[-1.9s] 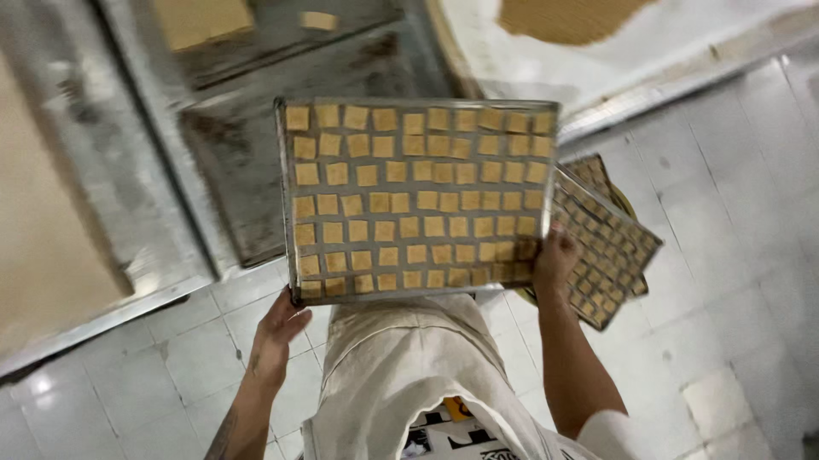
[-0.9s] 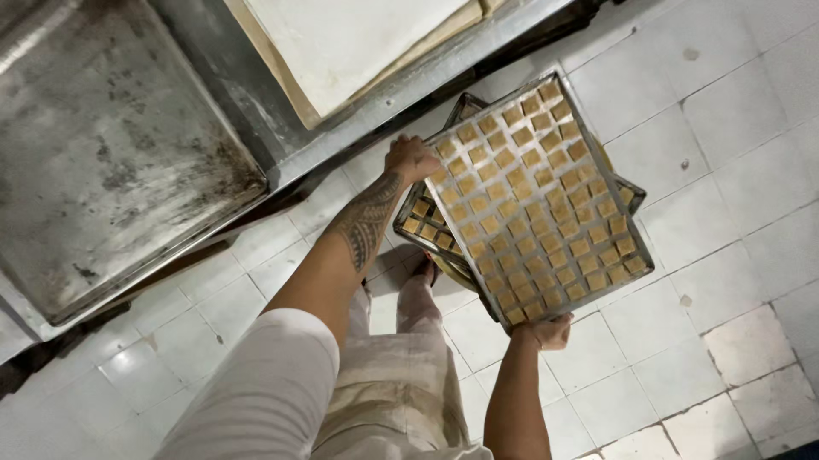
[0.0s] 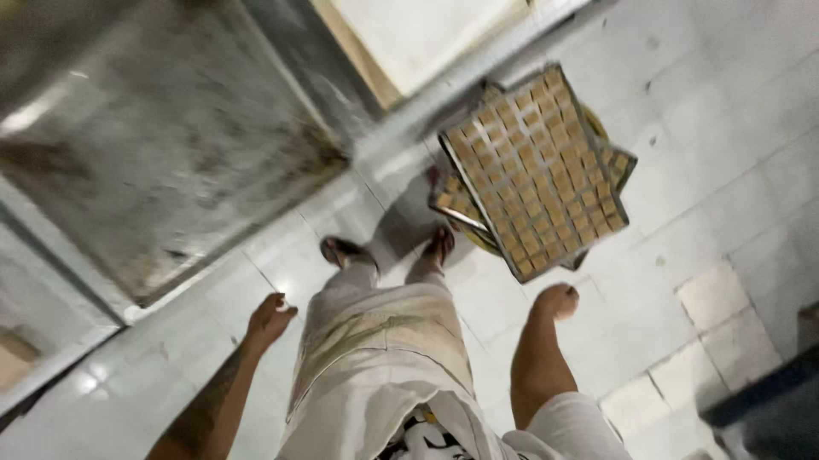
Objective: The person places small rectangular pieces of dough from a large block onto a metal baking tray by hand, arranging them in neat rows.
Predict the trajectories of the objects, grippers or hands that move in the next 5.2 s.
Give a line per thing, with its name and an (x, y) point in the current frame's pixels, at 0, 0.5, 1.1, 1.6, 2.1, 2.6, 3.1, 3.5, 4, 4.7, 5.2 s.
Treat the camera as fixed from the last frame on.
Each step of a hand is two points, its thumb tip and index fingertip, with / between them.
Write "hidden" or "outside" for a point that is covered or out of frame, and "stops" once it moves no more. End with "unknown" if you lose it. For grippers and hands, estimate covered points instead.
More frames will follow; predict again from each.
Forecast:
thin stack of dough pieces: outside outside outside outside (127, 23) stops
left hand: (300, 309)/(283, 294) (268, 208)/(258, 186) (153, 98)/(149, 85) (146, 79)/(149, 71) (143, 81)/(143, 65) (157, 143)/(159, 132) (157, 138)/(157, 126) (182, 146)/(182, 137) (187, 146)/(185, 134) (152, 119)/(153, 105) (177, 130)/(171, 118)
right hand: (572, 285)/(572, 287) (427, 127)/(434, 112) outside outside outside outside outside outside outside outside outside

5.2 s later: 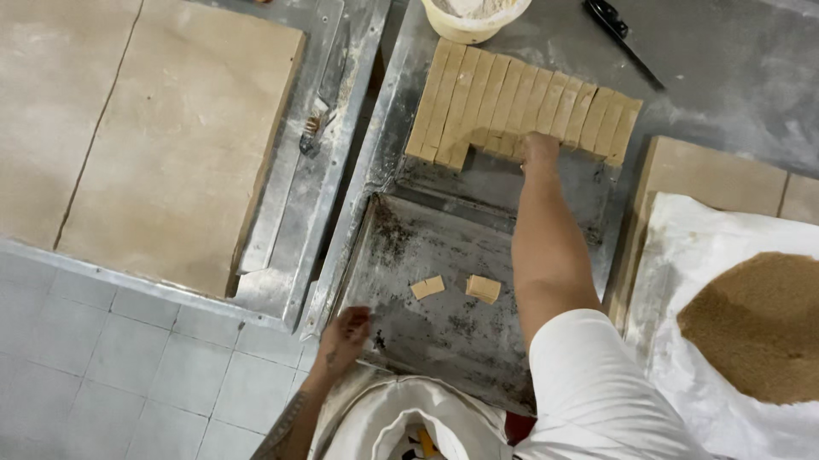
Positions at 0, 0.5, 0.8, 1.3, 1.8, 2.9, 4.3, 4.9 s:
thin stack of dough pieces: (427, 286) (427, 286) (427, 286) (427, 286) (427, 286) (427, 286) (416, 290) (427, 320)
small stack of dough pieces: hidden (517, 157) (517, 142) (525, 193) (526, 318) hidden (528, 301) (528, 301)
small stack of dough pieces: hidden hidden hidden hidden hidden (496, 143) (430, 257) (430, 257)
left hand: (368, 324)/(368, 312) (385, 314)/(386, 303) (389, 313)/(390, 304) (385, 316)/(387, 308) (399, 320)/(401, 309) (361, 318)/(361, 309) (413, 313)/(409, 286) (413, 329)/(419, 316)
right hand: (522, 134)/(527, 135) (518, 143)/(524, 146) (512, 146)/(518, 152) (525, 188)/(526, 192) (527, 320)/(524, 306) (505, 134)/(509, 141) (428, 295)/(422, 273) (437, 327)/(440, 319)

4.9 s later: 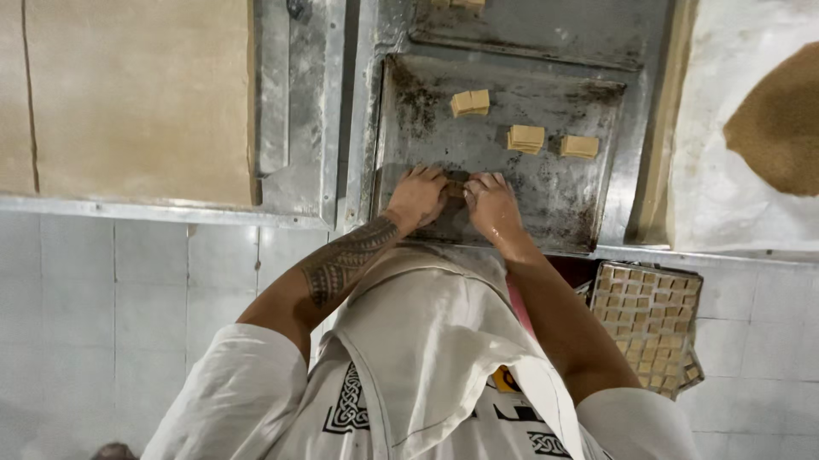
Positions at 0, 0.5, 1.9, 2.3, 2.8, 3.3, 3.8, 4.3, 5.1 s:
small stack of dough pieces: (470, 102) (470, 102) (470, 102) (470, 102) (470, 102) (470, 102) (465, 111) (440, 168) (425, 159)
small dough square: hidden (426, 176) hidden hidden hidden hidden hidden (342, 195) (342, 195)
small dough square: hidden (487, 183) hidden hidden hidden hidden hidden hidden (356, 200)
left hand: (439, 201)/(443, 187) (436, 173)/(426, 174) (445, 187)/(447, 175) (430, 215)/(440, 201) (416, 225)/(427, 196) (435, 191)/(430, 158) (441, 133)/(451, 109) (424, 171)/(427, 161) (421, 212)/(420, 198)
right hand: (466, 195)/(467, 186) (496, 183)/(494, 179) (470, 198)/(478, 189) (461, 219)/(467, 204) (447, 229)/(452, 200) (483, 167)/(491, 137) (475, 137)/(471, 107) (456, 178)/(453, 155) (450, 215)/(451, 193)

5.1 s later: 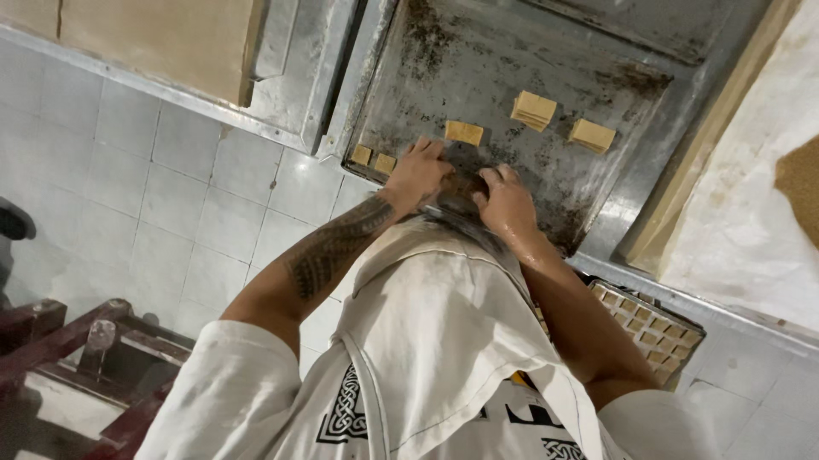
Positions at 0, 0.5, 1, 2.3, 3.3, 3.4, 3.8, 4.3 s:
small stack of dough pieces: (463, 133) (463, 133) (479, 139) (448, 119) stops
left hand: (446, 187)/(448, 173) (447, 170)/(453, 140) (462, 138)/(470, 129) (474, 186)/(472, 177) (440, 121)/(444, 113) (444, 118)/(445, 117) (526, 218)/(514, 201) (507, 215)/(522, 187)
right hand: (476, 197)/(482, 175) (479, 171)/(485, 152) (495, 148)/(495, 133) (507, 189)/(512, 183) (500, 174)/(503, 161) (507, 178)/(512, 161) (541, 219)/(544, 208) (537, 223)/(549, 200)

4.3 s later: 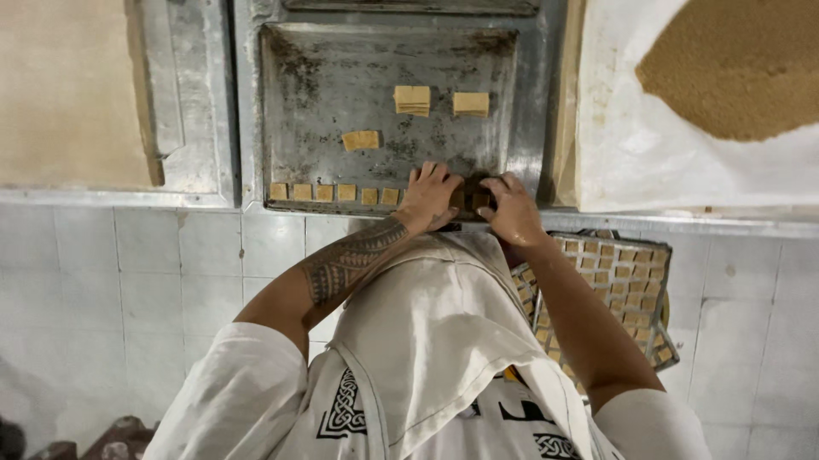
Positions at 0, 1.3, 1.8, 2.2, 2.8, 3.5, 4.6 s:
small stack of dough pieces: (471, 102) (471, 102) (471, 102) (450, 103) (475, 113) (475, 113) (470, 106)
left hand: (453, 211)/(458, 180) (466, 159)/(460, 155) (447, 190)/(455, 164) (437, 122)/(446, 94) (453, 102)/(450, 97) (475, 131)/(469, 127) (447, 136)/(455, 114)
right hand: (482, 209)/(485, 184) (501, 164)/(500, 161) (478, 190)/(482, 163) (473, 124)/(474, 97) (484, 109)/(492, 104) (495, 161)/(503, 157) (489, 114)/(488, 103)

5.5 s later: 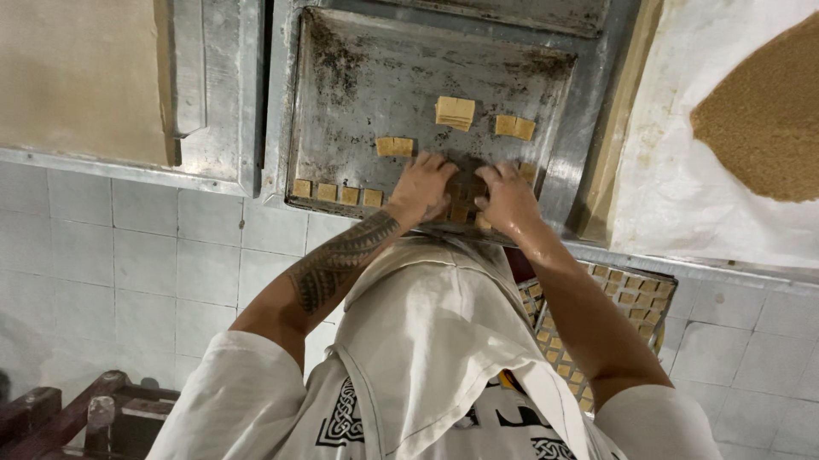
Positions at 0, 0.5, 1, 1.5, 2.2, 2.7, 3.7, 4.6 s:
small stack of dough pieces: (394, 147) (394, 147) (394, 147) (394, 147) (394, 147) (394, 147) (428, 154) (430, 143)
left hand: (437, 197)/(450, 169) (443, 109)/(453, 92) (454, 98)/(451, 94) (458, 169)/(460, 158) (445, 191)/(447, 162) (443, 173)/(451, 146) (422, 159)/(425, 147) (433, 179)/(441, 157)
right hand: (476, 201)/(480, 173) (486, 110)/(477, 96) (485, 109)/(491, 102) (490, 172)/(494, 162) (479, 191)/(484, 167) (479, 173)/(486, 146) (449, 156)/(452, 143) (466, 190)/(474, 163)

